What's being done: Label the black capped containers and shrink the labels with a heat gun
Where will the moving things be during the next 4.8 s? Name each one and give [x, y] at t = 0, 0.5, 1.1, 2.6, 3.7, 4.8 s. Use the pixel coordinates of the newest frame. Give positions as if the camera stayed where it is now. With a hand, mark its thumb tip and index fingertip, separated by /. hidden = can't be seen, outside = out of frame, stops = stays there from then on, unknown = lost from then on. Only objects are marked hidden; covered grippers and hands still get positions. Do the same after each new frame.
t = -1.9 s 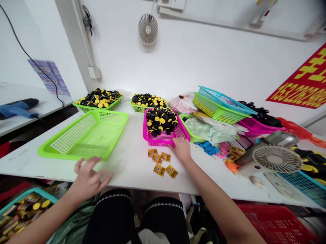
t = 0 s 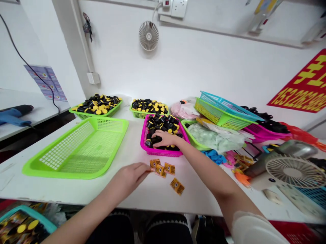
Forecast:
black container with yellow cap: [155, 140] [176, 134] [168, 147] [169, 150] [162, 154] [156, 158]
orange printed label sleeve: [151, 170] [159, 142] [156, 145] [159, 151] [157, 157] [155, 160]
left hand: [146, 170]/[151, 169] [160, 146]/[158, 141] [156, 147]/[156, 146] [161, 155]/[159, 148] [163, 160]/[162, 146] [164, 165]/[161, 145]
right hand: [155, 145]/[152, 137] [169, 139]/[171, 131] [170, 150]/[170, 143] [173, 147]/[169, 145] [163, 158]/[161, 149] [159, 167]/[156, 158]

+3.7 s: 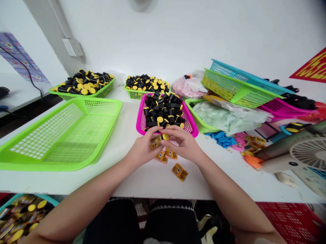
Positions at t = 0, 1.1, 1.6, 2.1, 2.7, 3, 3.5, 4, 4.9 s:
black container with yellow cap: [161, 140] [152, 144] [152, 145] hidden hidden hidden [96, 153] stops
black container with yellow cap: hidden hidden hidden hidden [171, 126] [169, 141] [159, 153] [160, 154] [163, 151]
orange printed label sleeve: [155, 143] [150, 147] [151, 147] hidden hidden hidden [96, 153] stops
left hand: [163, 146]/[161, 129] [164, 152]/[160, 129] [155, 150]/[155, 142] [85, 142]/[86, 140] [98, 153]/[101, 142] [134, 142]/[133, 137] [161, 161]/[157, 150] [164, 164]/[156, 153] [165, 158]/[146, 136]
right hand: [162, 143]/[160, 133] [158, 154]/[153, 144] [156, 151]/[152, 146] [155, 127]/[154, 124] [172, 128]/[171, 118] [173, 149]/[169, 134] [168, 156]/[162, 145] [167, 158]/[163, 151] [168, 153]/[164, 148]

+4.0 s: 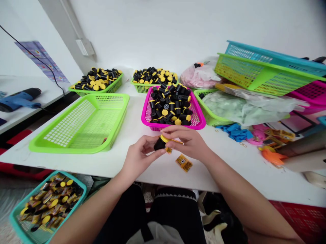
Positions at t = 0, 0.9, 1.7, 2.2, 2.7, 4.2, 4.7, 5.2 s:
black container with yellow cap: [161, 142] [165, 140] [182, 120] [185, 115] [174, 123] [157, 135] [158, 137] [157, 139]
orange printed label sleeve: [184, 163] [184, 163] [177, 172] [164, 127] [165, 132] hidden hidden hidden
left hand: [165, 151]/[158, 141] [166, 146]/[149, 125] [173, 192]/[180, 181] [168, 129]/[167, 127] [165, 135]/[160, 116] [170, 145]/[163, 124] [168, 145]/[162, 123] [169, 151]/[166, 128]
right hand: [168, 146]/[163, 139] [169, 141]/[165, 136] [184, 123]/[182, 115] [188, 116]/[189, 110] [179, 123]/[178, 118] [162, 146]/[157, 136] [162, 145]/[158, 139] [162, 150]/[156, 141]

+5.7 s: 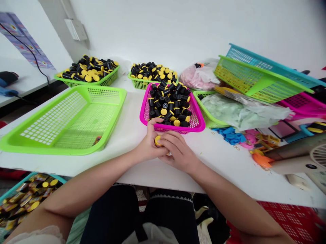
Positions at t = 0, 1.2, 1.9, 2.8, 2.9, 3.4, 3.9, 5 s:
black container with yellow cap: [159, 141] [87, 141] [92, 143] stops
black container with yellow cap: hidden [179, 114] [187, 121] [172, 131] [172, 131] [181, 124] [178, 131] [172, 132]
orange printed label sleeve: hidden [174, 146] [176, 158] [144, 150] [144, 151] [156, 135] [163, 140] [162, 137]
orange printed label sleeve: [175, 146] [175, 146] [177, 159] [144, 151] [144, 152] [144, 155] stops
left hand: [169, 151]/[165, 124] [98, 141]/[98, 138] [173, 169]/[178, 163] [135, 163]/[147, 156] [137, 160]/[149, 150] [166, 142]/[167, 141] [163, 144]/[168, 124] [164, 143]/[158, 116]
right hand: [161, 151]/[156, 142] [176, 119]/[181, 117] [187, 126]/[184, 115] [174, 136]/[172, 124] [175, 136]/[173, 123] [185, 128]/[184, 117] [184, 132]/[182, 123] [174, 136]/[174, 127]

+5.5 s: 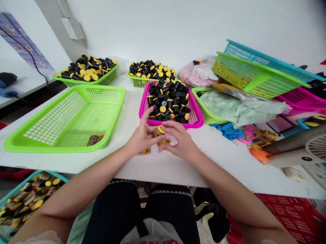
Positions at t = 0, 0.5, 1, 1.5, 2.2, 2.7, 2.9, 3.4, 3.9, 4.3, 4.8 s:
black container with yellow cap: [159, 131] [157, 136] [155, 141] [147, 140] [83, 139] stops
black container with yellow cap: hidden hidden hidden hidden [184, 108] [186, 114] [186, 114] [185, 114] [181, 125] [180, 129] [178, 131]
orange printed label sleeve: [155, 134] [156, 138] [152, 140] [147, 144] [84, 140] stops
orange printed label sleeve: hidden hidden hidden hidden [144, 148] [144, 147] [144, 149] [151, 140] [165, 135] [166, 136] [165, 133]
left hand: [165, 137]/[152, 109] [166, 144]/[161, 118] [167, 152]/[166, 126] [156, 146]/[153, 133] [89, 142]/[90, 137] [140, 158]/[147, 153] [138, 159]/[152, 153] [147, 145]/[155, 139] [166, 138]/[168, 126] [163, 137]/[171, 128] [160, 136]/[168, 122]
right hand: [159, 144]/[159, 130] [159, 145]/[154, 135] [158, 151]/[155, 140] [156, 152]/[158, 135] [180, 110]/[184, 103] [187, 120]/[190, 112] [186, 120]/[188, 112] [186, 120]/[188, 111] [185, 126]/[183, 120] [184, 127]/[180, 123] [180, 130]/[179, 125]

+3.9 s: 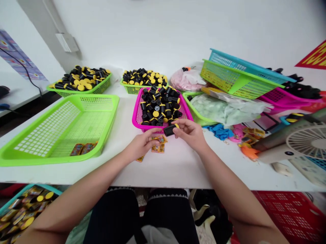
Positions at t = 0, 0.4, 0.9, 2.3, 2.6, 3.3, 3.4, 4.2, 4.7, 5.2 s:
black container with yellow cap: [171, 129] [170, 133] [169, 135] [153, 138] [150, 142] [148, 147] [148, 146] [139, 149] [47, 140] [67, 149]
orange printed label sleeve: [158, 139] [160, 140] [159, 138] [153, 142] [149, 145] hidden hidden [139, 150] [48, 141] [69, 149]
left hand: [159, 142]/[161, 131] [156, 142]/[164, 132] [153, 141]/[160, 127] [163, 147]/[155, 124] [160, 151]/[158, 126] [160, 158]/[163, 130] [161, 159]/[163, 133] [154, 155]/[148, 143] [61, 143]/[58, 140] [71, 149]/[72, 148]
right hand: [174, 130]/[173, 124] [173, 131]/[171, 127] [171, 134]/[170, 129] [155, 148]/[151, 135] [153, 152]/[149, 141] [152, 159]/[147, 150] [153, 158]/[148, 149] [149, 157]/[142, 148] [154, 123]/[151, 121] [155, 125]/[138, 122]

